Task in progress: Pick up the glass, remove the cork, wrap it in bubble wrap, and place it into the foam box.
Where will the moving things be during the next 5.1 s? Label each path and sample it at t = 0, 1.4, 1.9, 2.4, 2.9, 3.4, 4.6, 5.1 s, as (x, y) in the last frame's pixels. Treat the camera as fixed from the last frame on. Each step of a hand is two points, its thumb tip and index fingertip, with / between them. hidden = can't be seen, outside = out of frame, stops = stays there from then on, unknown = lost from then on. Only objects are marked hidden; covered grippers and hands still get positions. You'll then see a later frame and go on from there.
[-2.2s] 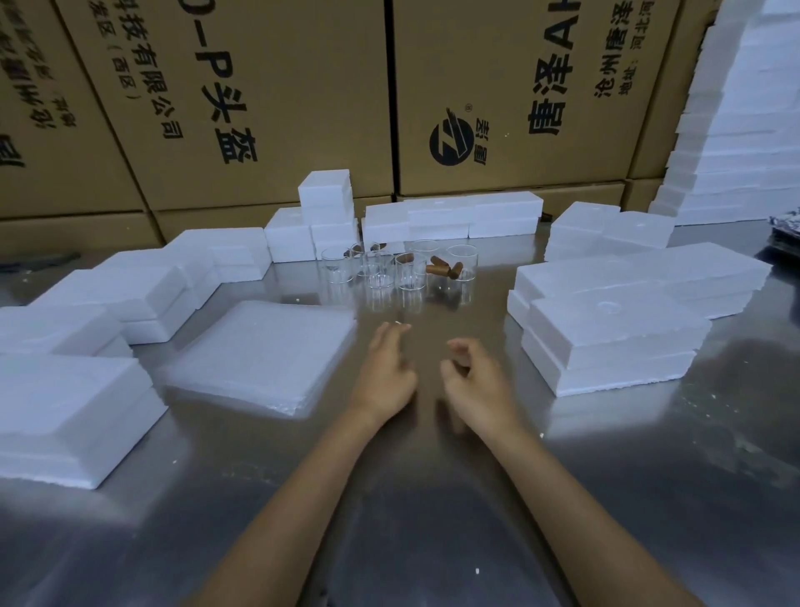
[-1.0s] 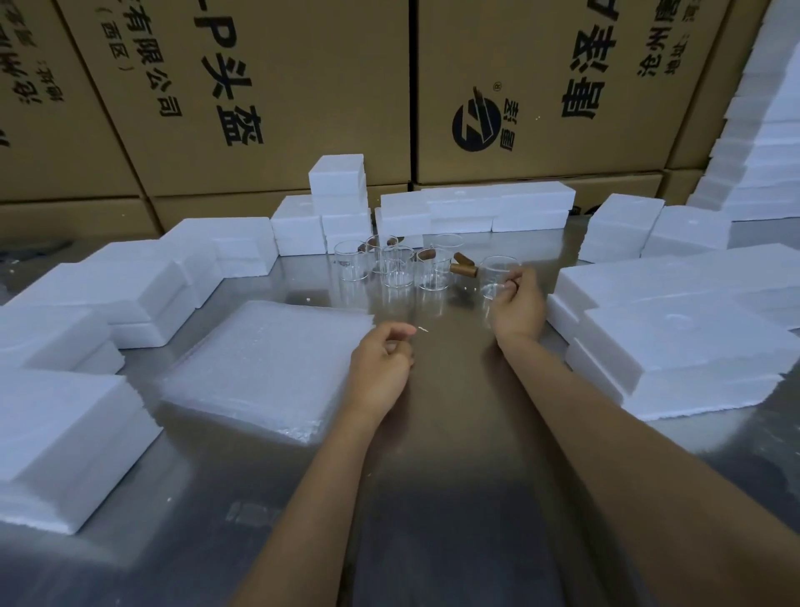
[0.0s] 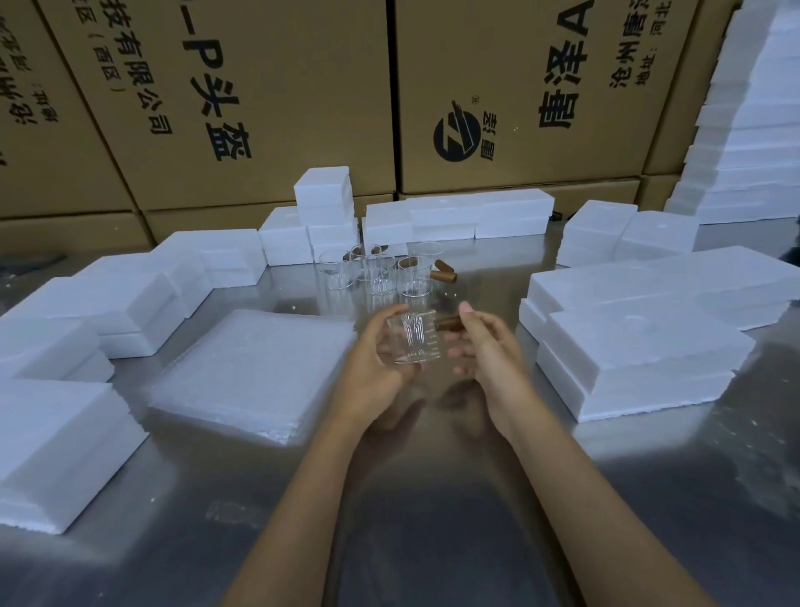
glass cup with wooden handle: (414, 337) (440, 306) (435, 309) (439, 315) (422, 322) (421, 314) (412, 334) (423, 320)
left hand: (426, 367)/(415, 310) (427, 333)/(391, 272) (421, 329)/(411, 275) (428, 350)/(419, 290) (417, 348)/(408, 290) (428, 345)/(401, 294) (447, 354)/(404, 298) (435, 334)/(408, 299)
right hand: (461, 306)/(459, 317) (434, 315)/(426, 307) (410, 327)/(449, 301) (459, 310)/(409, 311) (462, 299)/(451, 314) (458, 313)/(449, 312) (452, 316)/(437, 342) (451, 327)/(437, 346)

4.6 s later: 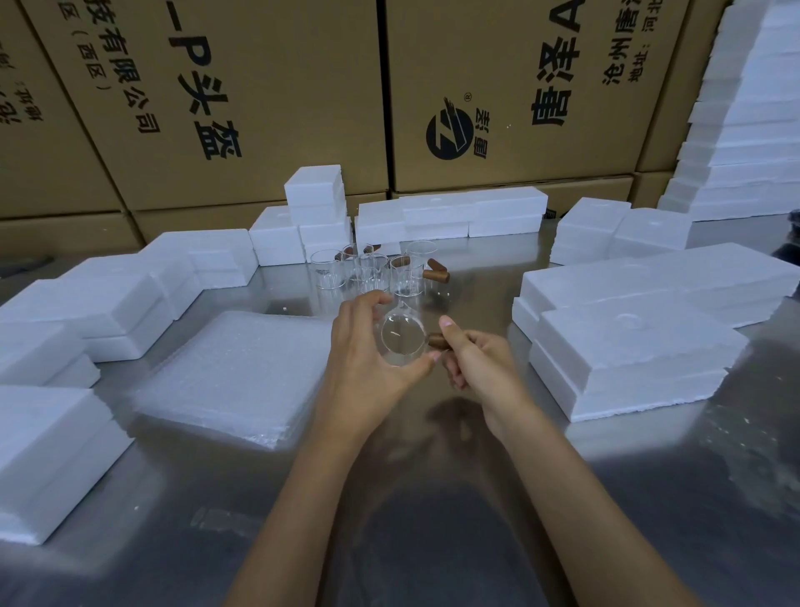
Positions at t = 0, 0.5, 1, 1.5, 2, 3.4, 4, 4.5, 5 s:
glass cup with wooden handle: (401, 335) (413, 321) (452, 312) (382, 308) (396, 308) (414, 300) (405, 313) (391, 334) (369, 329)
bubble wrap sheet: (235, 373) (235, 373) (243, 363) (295, 357) (347, 316) (408, 303) (411, 320) (404, 347) (391, 321)
left hand: (438, 355)/(394, 298) (425, 334)/(397, 299) (274, 360)/(287, 364) (332, 330)/(342, 333) (382, 324)/(390, 332) (374, 315)/(381, 317) (388, 312)/(389, 306) (406, 324)/(383, 307) (367, 308)/(355, 293)
right hand: (443, 316)/(429, 343) (443, 328)/(428, 347) (457, 335)/(453, 346) (411, 334)/(398, 339) (428, 332)/(418, 343) (425, 339)/(407, 330) (413, 333)/(394, 327) (387, 347)/(371, 343) (488, 298)/(487, 283)

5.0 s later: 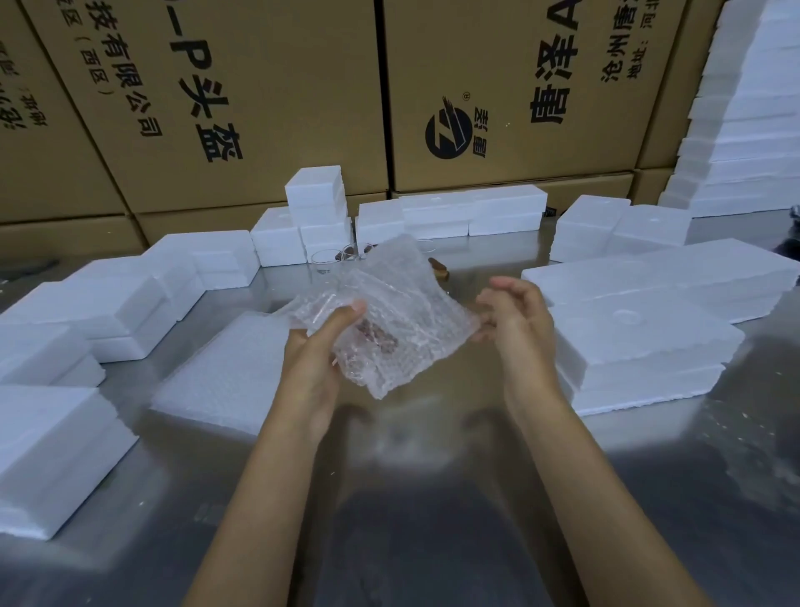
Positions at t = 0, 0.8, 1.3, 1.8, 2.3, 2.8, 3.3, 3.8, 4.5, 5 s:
glass cup with wooden handle: (369, 328) (403, 343) (401, 363) (395, 371) (400, 375) stops
bubble wrap sheet: (390, 319) (421, 318) (403, 336) (398, 355) (401, 362) (404, 364) (400, 367) (411, 369) stops
white foam box lid: (315, 184) (315, 184) (315, 184) (315, 184) (315, 184) (315, 184) (315, 184) (315, 184) (315, 168) (340, 225)
white foam box base: (319, 214) (319, 214) (319, 214) (319, 214) (319, 214) (319, 214) (319, 214) (319, 214) (317, 200) (354, 265)
left hand: (366, 306)/(354, 292) (416, 370)/(392, 323) (404, 358)/(404, 331) (395, 351)/(404, 340) (383, 348)/(400, 361) (391, 355)/(393, 378) (384, 347)/(400, 351) (290, 227)/(269, 211) (311, 202)/(308, 188) (362, 253)/(308, 241)
right hand: (485, 295)/(484, 280) (447, 313)/(443, 306) (419, 339)/(420, 312) (401, 361)/(391, 365) (414, 356)/(401, 364) (413, 354)/(397, 344) (411, 353)/(400, 353) (345, 211)/(342, 189) (336, 206)/(336, 179) (384, 278)/(359, 248)

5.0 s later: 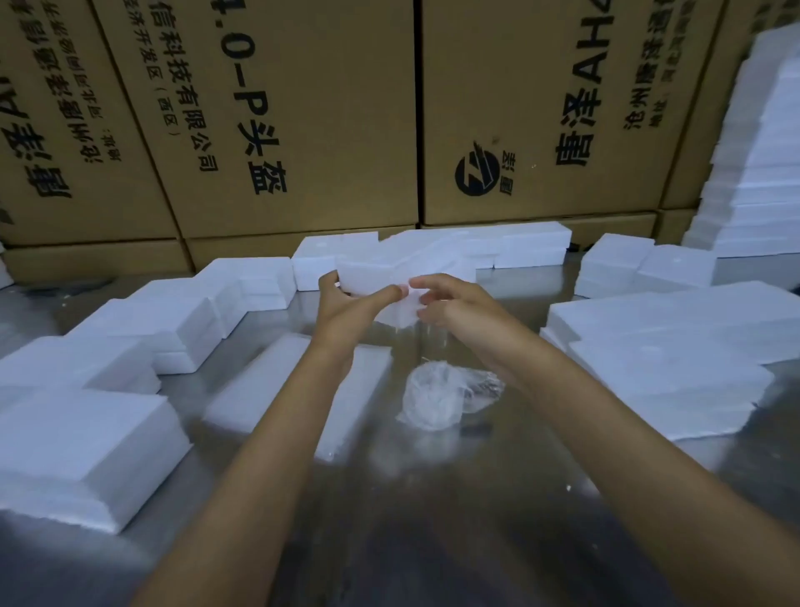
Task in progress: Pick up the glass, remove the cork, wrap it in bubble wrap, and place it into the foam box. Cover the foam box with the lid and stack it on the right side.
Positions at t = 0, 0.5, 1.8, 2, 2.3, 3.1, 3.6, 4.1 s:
white foam box lid: (390, 260) (419, 295) (416, 334) (415, 320) (475, 343) (471, 370) (471, 376) (475, 380)
white foam box base: (406, 298) (456, 333) (485, 435) stops
left hand: (407, 285)/(353, 271) (414, 327)/(369, 292) (412, 387)/(375, 340) (409, 372)/(371, 328) (440, 404)/(417, 342) (431, 428)/(417, 361) (431, 437)/(421, 369) (436, 438)/(425, 368)
right hand: (426, 309)/(404, 281) (423, 414)/(449, 360) (441, 409)/(435, 356) (434, 401)/(444, 352) (546, 289)/(555, 271) (494, 351)/(494, 336) (500, 356)/(498, 339) (504, 359)/(504, 343)

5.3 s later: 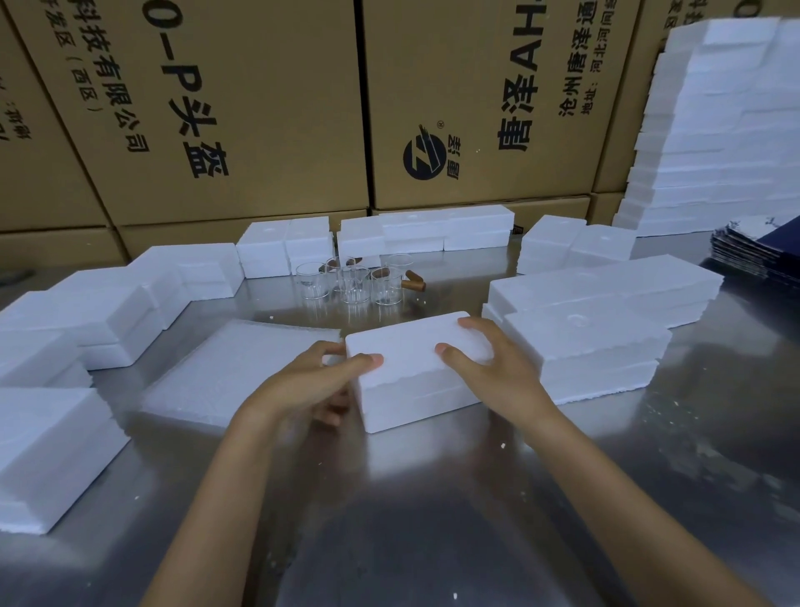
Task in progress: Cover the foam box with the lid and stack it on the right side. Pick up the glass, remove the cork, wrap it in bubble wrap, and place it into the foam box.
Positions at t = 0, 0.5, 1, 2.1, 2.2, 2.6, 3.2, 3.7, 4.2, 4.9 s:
white foam box lid: (415, 350) (476, 367) (540, 362) (570, 321) stops
white foam box base: (422, 400) (492, 426) (566, 416) (582, 361) (579, 361) (557, 364) stops
white foam box base: (361, 250) (361, 250) (361, 250) (361, 250) (361, 250) (361, 250) (361, 250) (363, 255) (355, 241) (371, 278)
left hand: (382, 359)/(365, 357) (442, 375)/(419, 377) (512, 360)/(483, 362) (517, 318)/(527, 339) (503, 335)/(515, 348) (422, 350)/(430, 350) (312, 263)/(322, 258) (359, 215)/(360, 219) (358, 215)/(354, 219) (367, 240)/(332, 227)
right hand: (441, 340)/(455, 317) (508, 356)/(522, 332) (578, 351)/(590, 330) (551, 334)/(537, 317) (549, 334)/(535, 315) (419, 339)/(407, 326) (436, 273)/(438, 276) (373, 229)/(386, 240) (362, 218)/(371, 234) (377, 243)/(390, 280)

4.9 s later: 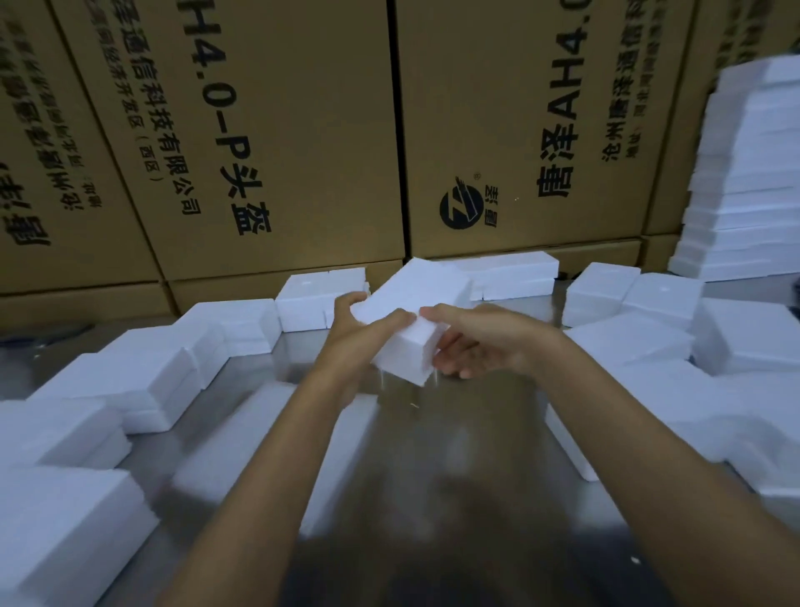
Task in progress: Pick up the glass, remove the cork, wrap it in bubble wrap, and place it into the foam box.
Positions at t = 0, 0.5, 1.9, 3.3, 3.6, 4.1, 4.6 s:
white foam box lid: (412, 300) (450, 461) (442, 454) stops
white foam box base: (412, 350) (456, 516) (450, 499) (442, 520) stops
glass cup with wooden handle: (425, 344) (425, 344) (425, 344) (414, 376) (417, 374) (442, 384) (452, 380)
left hand: (408, 309)/(371, 293) (421, 442)/(372, 399) (370, 401)/(378, 393) (424, 411)/(388, 359) (429, 407)/(397, 358) (447, 421)/(416, 353) (444, 414)/(406, 339)
right hand: (419, 312)/(432, 348) (477, 429)/(501, 487) (483, 411)/(489, 422) (460, 367)/(473, 331) (416, 409)/(442, 366) (436, 407)/(429, 391) (429, 410)/(464, 381)

